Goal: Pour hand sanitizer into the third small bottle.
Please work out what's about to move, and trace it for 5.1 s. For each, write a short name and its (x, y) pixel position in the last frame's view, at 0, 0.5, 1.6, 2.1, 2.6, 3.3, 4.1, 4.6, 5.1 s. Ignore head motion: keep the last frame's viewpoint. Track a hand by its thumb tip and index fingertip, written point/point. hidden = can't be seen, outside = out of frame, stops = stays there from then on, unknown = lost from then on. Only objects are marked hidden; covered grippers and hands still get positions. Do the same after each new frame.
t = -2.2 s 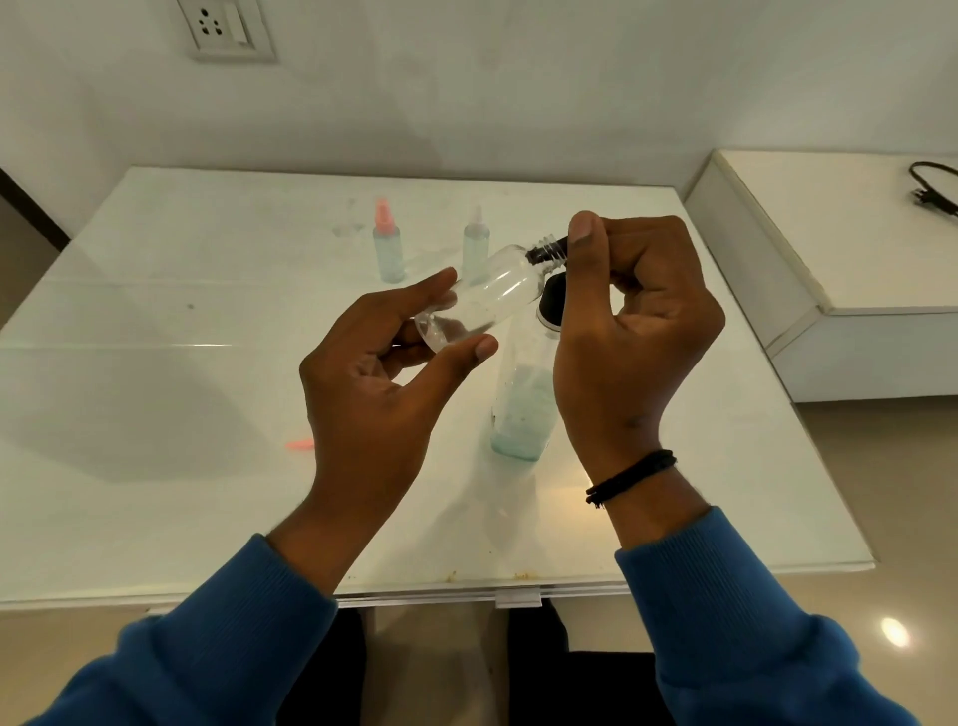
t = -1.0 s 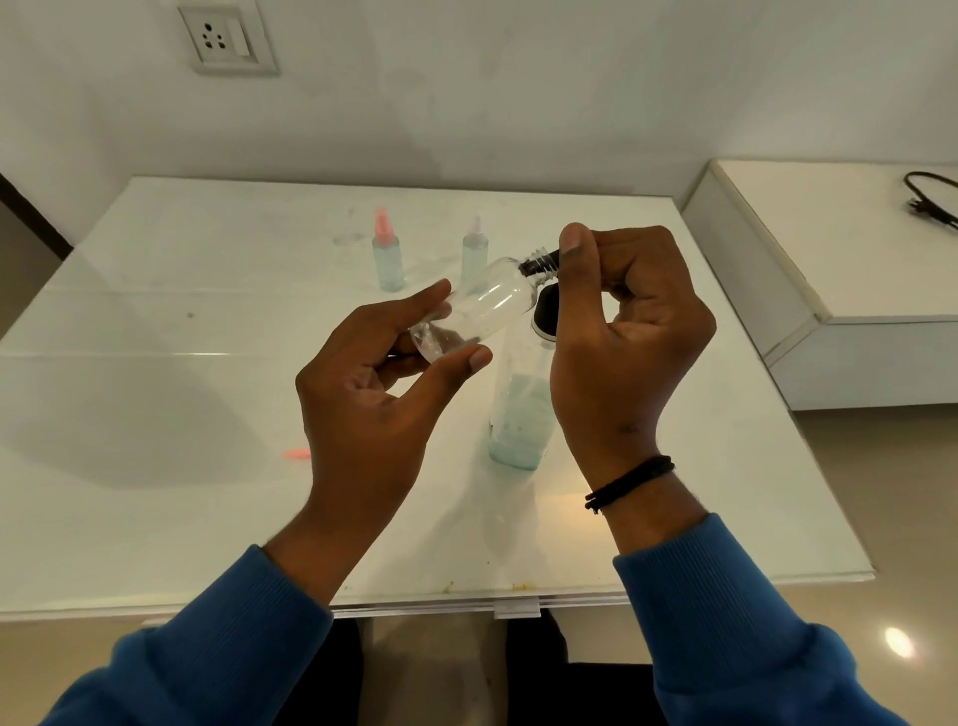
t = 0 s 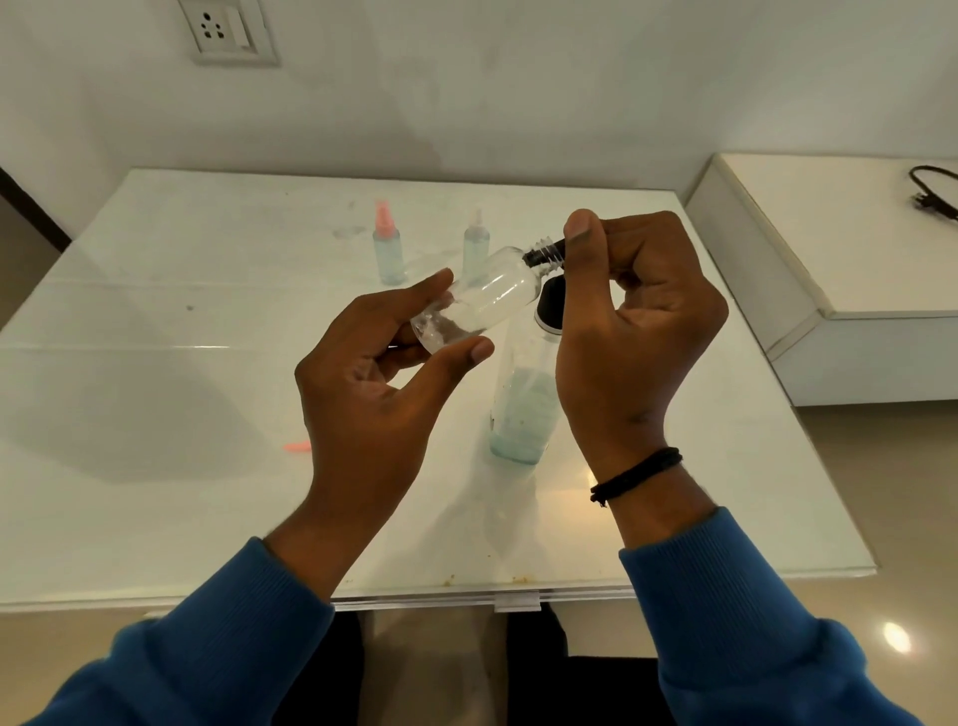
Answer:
right hand: (591, 220)/(580, 254) (590, 226)/(579, 260) (592, 230)/(582, 261) (591, 233)/(573, 266) stops

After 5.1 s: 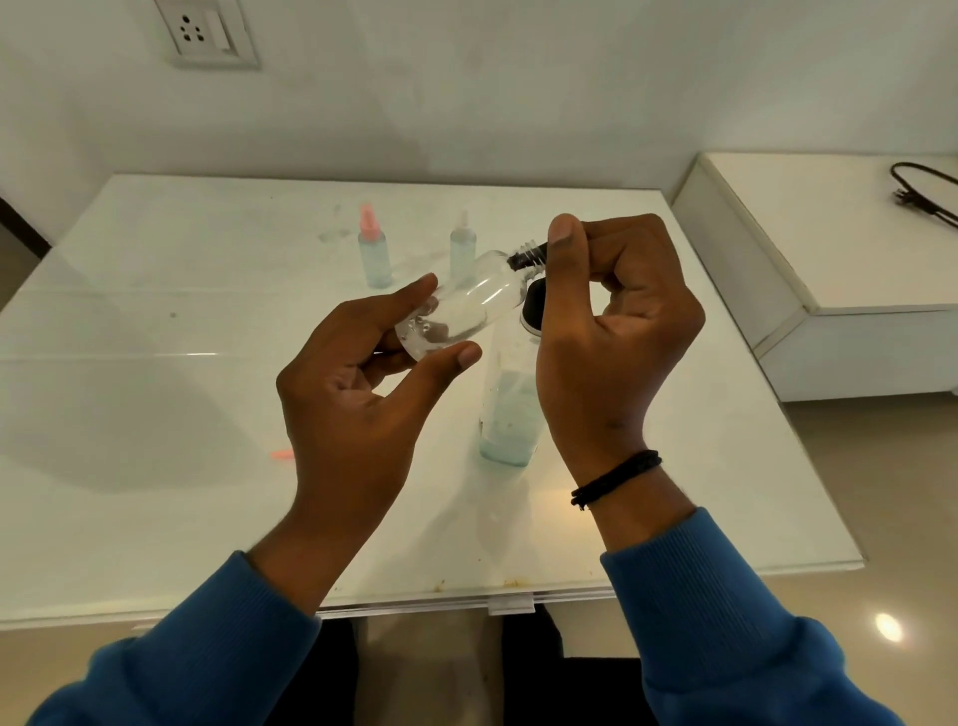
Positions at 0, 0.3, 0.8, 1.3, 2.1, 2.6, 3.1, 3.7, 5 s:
right hand: (575, 231)/(555, 270) (575, 233)/(555, 268) (568, 231)/(558, 259) (576, 227)/(561, 260) (569, 234)/(554, 262) (578, 227)/(564, 253) (570, 233)/(556, 259) (575, 234)/(559, 255) (576, 230)/(562, 262)

